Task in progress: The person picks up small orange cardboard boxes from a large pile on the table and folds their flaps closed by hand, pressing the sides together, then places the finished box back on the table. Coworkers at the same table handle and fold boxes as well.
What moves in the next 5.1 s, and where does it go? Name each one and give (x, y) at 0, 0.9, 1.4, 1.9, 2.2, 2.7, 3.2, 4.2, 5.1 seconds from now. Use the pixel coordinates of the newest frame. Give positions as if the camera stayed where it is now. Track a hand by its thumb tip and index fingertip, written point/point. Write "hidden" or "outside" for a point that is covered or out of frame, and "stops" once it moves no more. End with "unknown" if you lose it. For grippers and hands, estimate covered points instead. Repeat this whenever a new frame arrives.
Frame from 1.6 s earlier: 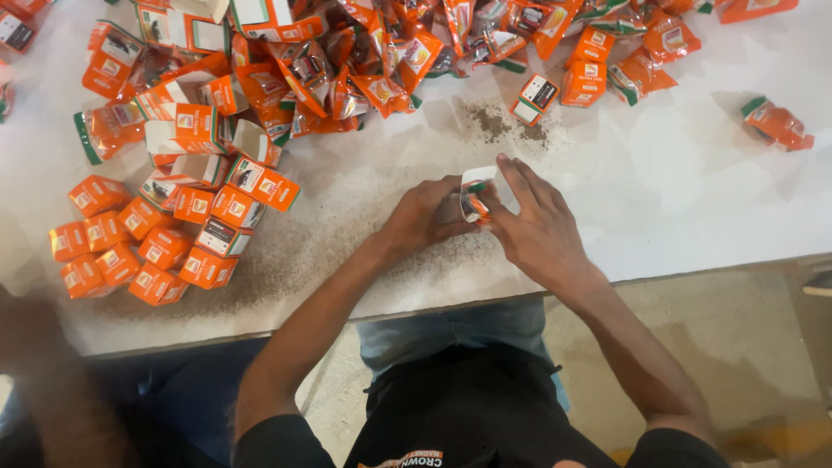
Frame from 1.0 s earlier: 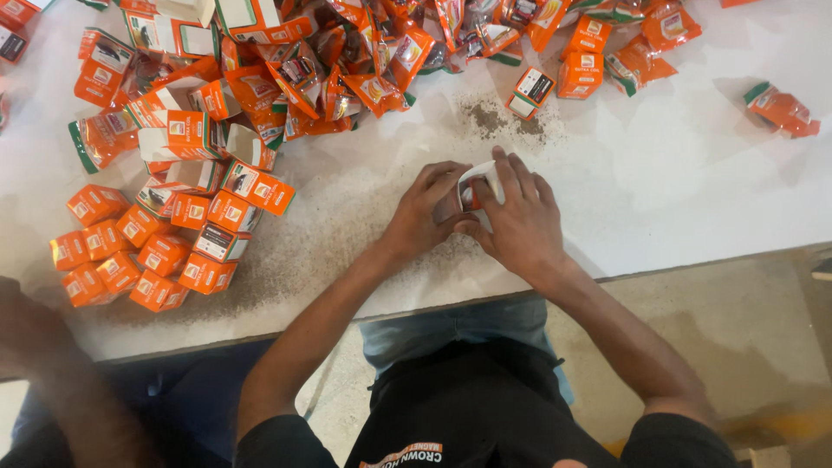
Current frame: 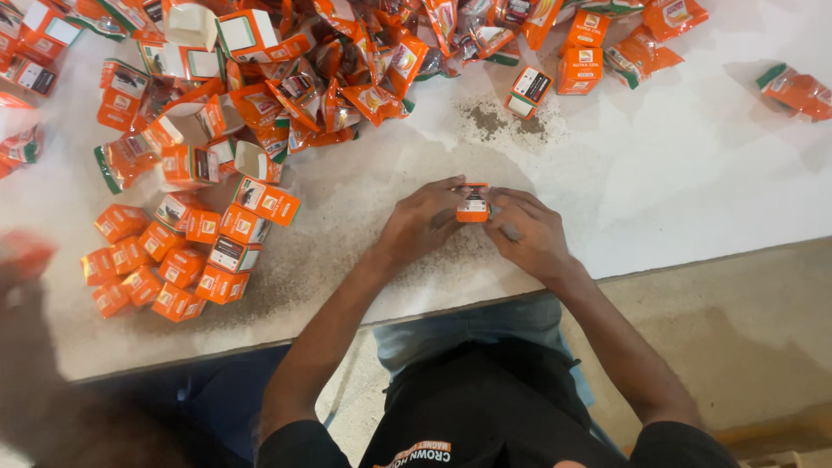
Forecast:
small orange cardboard box: (473, 204) (478, 202) (595, 129) stops
small orange cardboard box: (260, 35) (260, 35) (260, 35) (268, 37) (284, 30) (452, 207) (470, 233) (471, 217) (469, 230)
orange plastic packet: (376, 103) (376, 103) (431, 134) (505, 218) (531, 205) (523, 178) (475, 228) (466, 226) hidden
left hand: (466, 224)/(465, 206) (469, 232)/(474, 213) (421, 144)/(425, 129) (256, 32)/(273, 2) (296, 54)/(286, 41) (464, 224)/(459, 185) (475, 249)/(478, 181) (477, 241)/(461, 190) (466, 256)/(467, 226)
right hand: (489, 221)/(495, 220) (486, 227)/(487, 214) (480, 214)/(486, 177) (507, 214)/(496, 207) (532, 194)/(531, 188) (520, 193)/(531, 160) (468, 243)/(484, 211) (465, 246)/(463, 217) (476, 256)/(472, 231)

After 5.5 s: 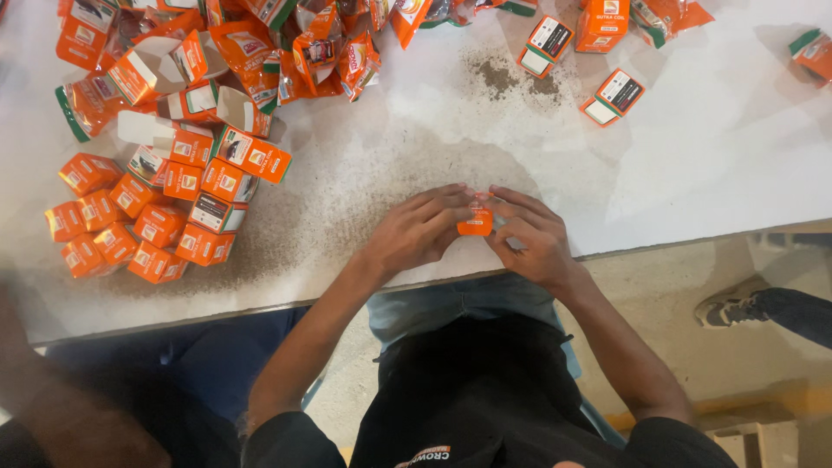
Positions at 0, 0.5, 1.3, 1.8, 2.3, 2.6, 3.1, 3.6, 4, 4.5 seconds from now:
small orange cardboard box: (476, 216) (477, 211) (533, 125) (582, 66) stops
small orange cardboard box: hidden hidden hidden hidden hidden (394, 25) (446, 189) (459, 201) (462, 205) (469, 185)
orange plastic packet: (317, 60) (317, 60) (317, 60) (446, 170) (459, 187) (474, 172) (521, 195) (442, 209) (443, 216) (448, 208)
orange and clear plastic packet: (359, 65) (359, 65) (357, 62) (559, 130) (610, 112) stops
left hand: (460, 230)/(465, 216) (468, 232)/(468, 219) (385, 137)/(400, 94) (440, 166)/(438, 142) unknown
right hand: (487, 232)/(499, 234) (483, 229)/(479, 216) (538, 184)/(527, 158) (453, 189)/(449, 129) (460, 195)/(434, 167) (463, 190)/(471, 164) (518, 196)/(531, 159) (479, 234)/(480, 198) (471, 248)/(477, 194) (492, 216)/(482, 184)

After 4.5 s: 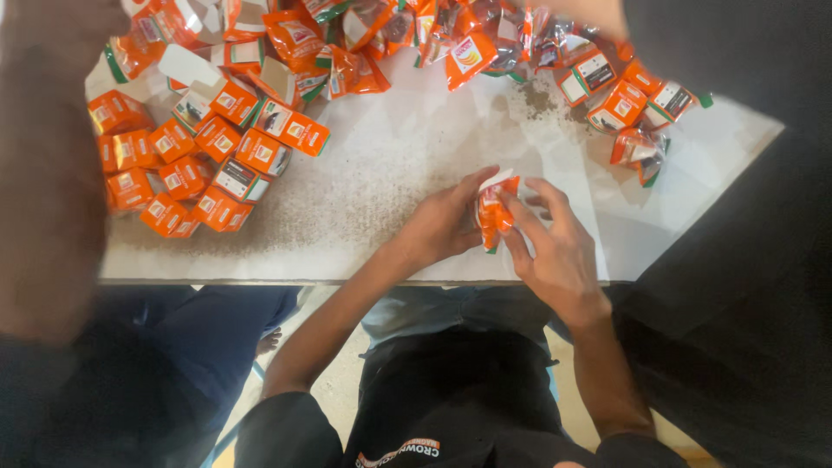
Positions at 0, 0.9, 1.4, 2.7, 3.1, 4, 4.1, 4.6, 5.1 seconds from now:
small orange cardboard box: (491, 198) (493, 202) (487, 191) (501, 211) (490, 206) (490, 216) (491, 216) (498, 217) hidden
left hand: (491, 239)/(495, 165) (491, 230)/(495, 175) (491, 222)/(483, 175) (485, 236)/(497, 198) (480, 234)/(486, 203) (479, 239)/(489, 220) (480, 241)/(487, 223) (462, 241)/(470, 230) (367, 142)/(352, 143)
right hand: (509, 232)/(507, 199) (208, 222)/(120, 200) (251, 210)/(207, 173) (504, 235)/(524, 204) (491, 233)/(497, 200) (497, 236)/(499, 221) (498, 235)/(501, 222) (493, 231)/(508, 222) (487, 137)/(500, 102)

